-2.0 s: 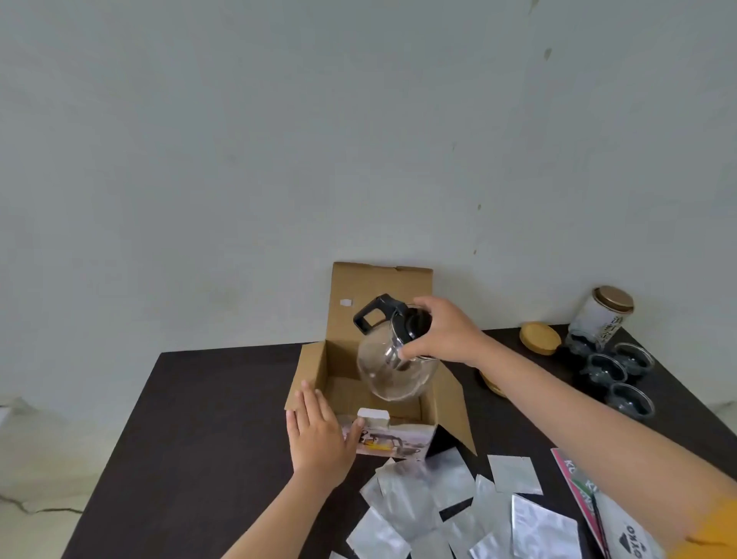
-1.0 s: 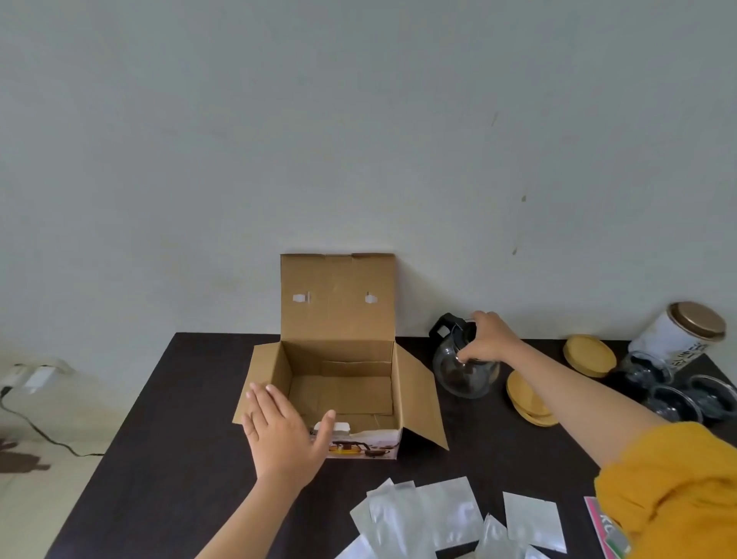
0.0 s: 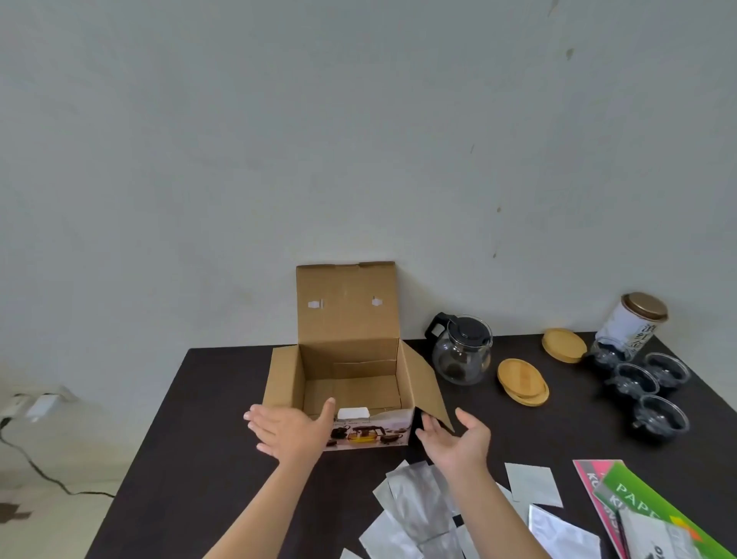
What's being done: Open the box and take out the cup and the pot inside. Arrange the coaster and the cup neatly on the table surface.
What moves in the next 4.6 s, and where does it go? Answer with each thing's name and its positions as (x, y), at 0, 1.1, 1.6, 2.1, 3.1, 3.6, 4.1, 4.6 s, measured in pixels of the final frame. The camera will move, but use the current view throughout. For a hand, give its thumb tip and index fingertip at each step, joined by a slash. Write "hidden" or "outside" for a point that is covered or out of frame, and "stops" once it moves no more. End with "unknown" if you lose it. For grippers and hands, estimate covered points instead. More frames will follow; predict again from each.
red cardboard tea set box: (352, 384) (347, 393) (350, 389) (352, 386) (346, 400) stops
left hand: (330, 398)/(252, 407) (336, 417)/(307, 391) (337, 415)/(307, 388) (338, 417)/(306, 386) (325, 412)/(273, 382) (304, 411)/(296, 391) (301, 419)/(281, 389) (323, 440)/(309, 399)
right hand: (448, 414)/(436, 418) (427, 402)/(417, 394) (386, 301)/(386, 298) (384, 281)/(405, 267) (391, 376)/(412, 336) (395, 402)/(404, 370) (396, 414)/(405, 384) (376, 429)/(382, 390)

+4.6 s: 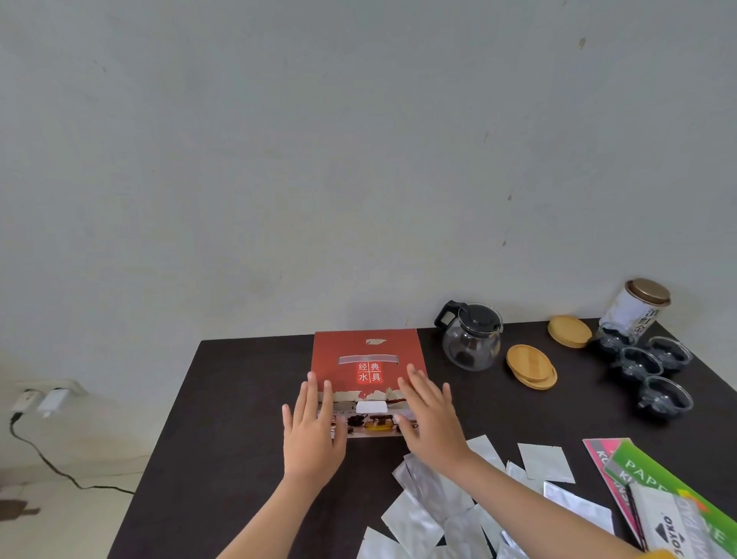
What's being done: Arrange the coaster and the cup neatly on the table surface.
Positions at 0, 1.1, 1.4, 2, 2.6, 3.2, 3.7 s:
red cardboard tea set box: (368, 380) (367, 378) (367, 378) (366, 376) (384, 336) (386, 330) (390, 333)
left hand: (342, 425)/(327, 385) (358, 406)/(342, 389) (357, 410)/(342, 391) (355, 418)/(339, 387) (364, 356)/(358, 331) (378, 356)/(364, 327) (485, 397)/(465, 376)
right hand: (395, 413)/(399, 375) (384, 408)/(387, 400) (381, 410)/(385, 400) (378, 401)/(405, 361) (400, 361)/(417, 319) (413, 358)/(424, 315) (514, 383)/(514, 359)

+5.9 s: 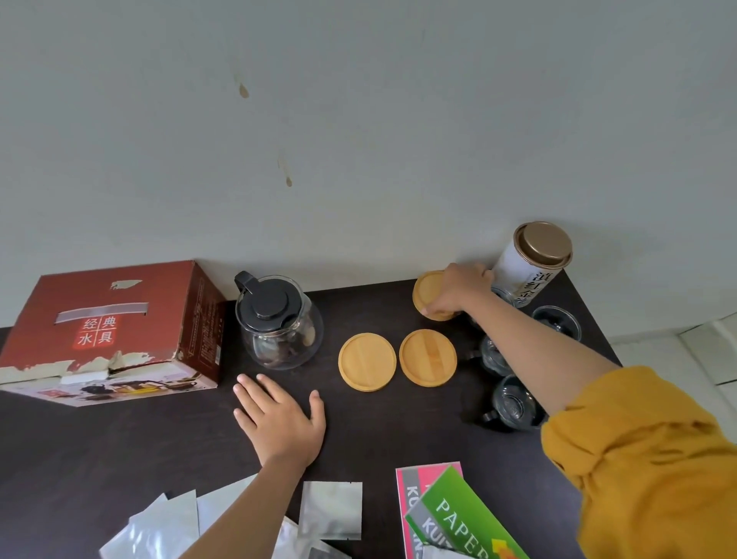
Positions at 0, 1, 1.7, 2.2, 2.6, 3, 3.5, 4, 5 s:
round bamboo coaster: (434, 294) (363, 304) (365, 312) stops
glass cup with black handle: (491, 308) (491, 308) (486, 305) (396, 287) (362, 296) (367, 299) stops
glass cup with black handle: (495, 355) (495, 355) (495, 355) (495, 355) (495, 355) (495, 355) (503, 347) (455, 299) (447, 288)
right hand: (420, 312)/(449, 279) (352, 317)/(382, 292) (473, 323)/(487, 288) (383, 301)/(395, 264) (348, 311)/(362, 276) (391, 347)/(418, 302) (485, 360)/(513, 319) (442, 312)/(464, 274) (502, 399)/(551, 374)

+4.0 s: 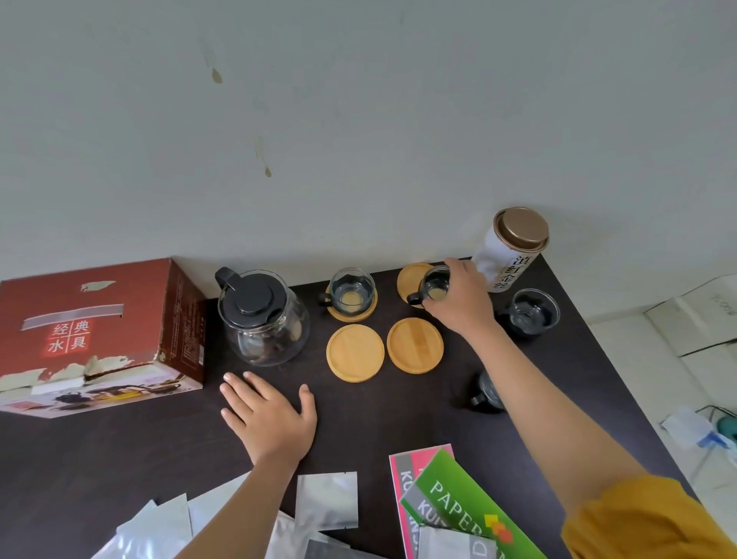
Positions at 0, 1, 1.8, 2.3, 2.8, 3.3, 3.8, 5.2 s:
glass cup with black handle: (488, 392) (488, 392) (495, 371) (370, 345) (360, 343) stops
glass cup with black handle: (532, 312) (532, 312) (532, 312) (532, 312) (532, 312) (532, 312) (534, 312) (426, 336)
right hand: (426, 300)/(446, 262) (488, 380)/(533, 354) (465, 386)/(509, 369) (346, 364)/(389, 336) (346, 379)/(399, 337) (491, 343)/(542, 343) (503, 307)/(556, 307) (404, 351)/(463, 322)

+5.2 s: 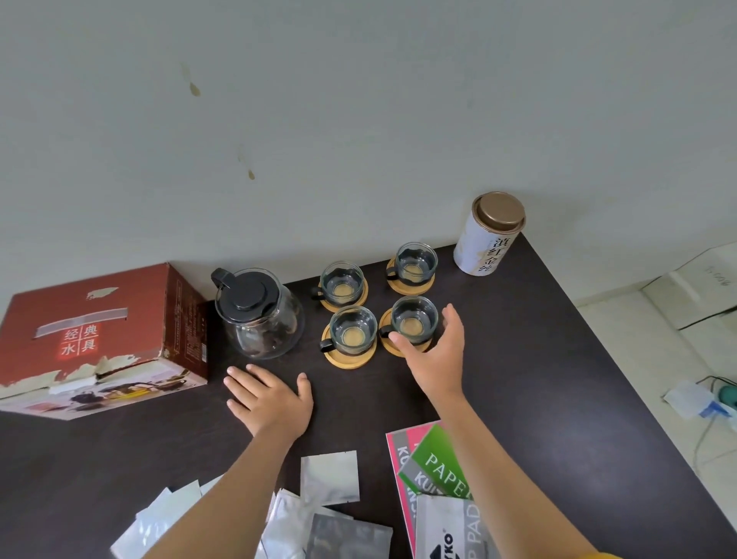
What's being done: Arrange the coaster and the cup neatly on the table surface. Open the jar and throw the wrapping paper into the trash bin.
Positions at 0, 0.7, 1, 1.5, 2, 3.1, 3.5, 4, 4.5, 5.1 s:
white cylindrical tea tin: (487, 237) (487, 237) (482, 240) (478, 237) (469, 236) (456, 264) stops
round bronze tin lid: (499, 211) (499, 211) (501, 210) (512, 205) (491, 313) stops
pile of silver foil wrappers: (271, 519) (271, 519) (271, 519) (271, 519) (271, 519) (271, 519) (258, 528) (254, 529) (258, 524) (247, 511)
left hand: (301, 378)/(247, 371) (441, 301)/(422, 283) (506, 256)/(459, 223) (508, 245)/(473, 218) (500, 246)/(455, 216) (324, 441)/(266, 416) outside outside outside outside
right hand: (393, 335)/(448, 304) (486, 269)/(510, 249) (496, 214)/(519, 196) (497, 208)/(533, 184) (470, 324)/(507, 297) (367, 482)/(396, 436) outside outside outside/(343, 526) (307, 496)/(331, 454)

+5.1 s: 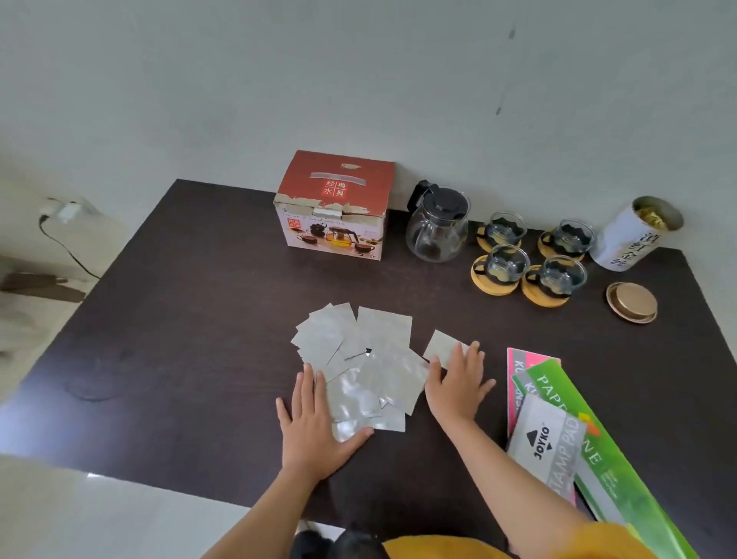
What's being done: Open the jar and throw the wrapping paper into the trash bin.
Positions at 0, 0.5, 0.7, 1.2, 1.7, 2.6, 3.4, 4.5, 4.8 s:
pile of silver foil wrappers: (366, 367) (341, 363) (341, 361) (331, 367) (334, 377) (344, 396) (350, 400) (346, 397) (344, 401)
left hand: (373, 424)/(318, 371) (371, 423)/(320, 372) (371, 423)/(323, 371) (373, 422)/(323, 379) (368, 418)/(313, 376) (381, 452)/(317, 369) (380, 461)/(322, 371) (372, 446)/(306, 383) (370, 442)/(305, 384)
right hand: (438, 358)/(460, 344) (376, 344)/(391, 320) (369, 331)/(384, 305) (340, 356)/(347, 333) (309, 345)/(300, 322) (320, 361)/(311, 331) (356, 426)/(358, 355) (355, 354)/(359, 333) (336, 361)/(337, 342)

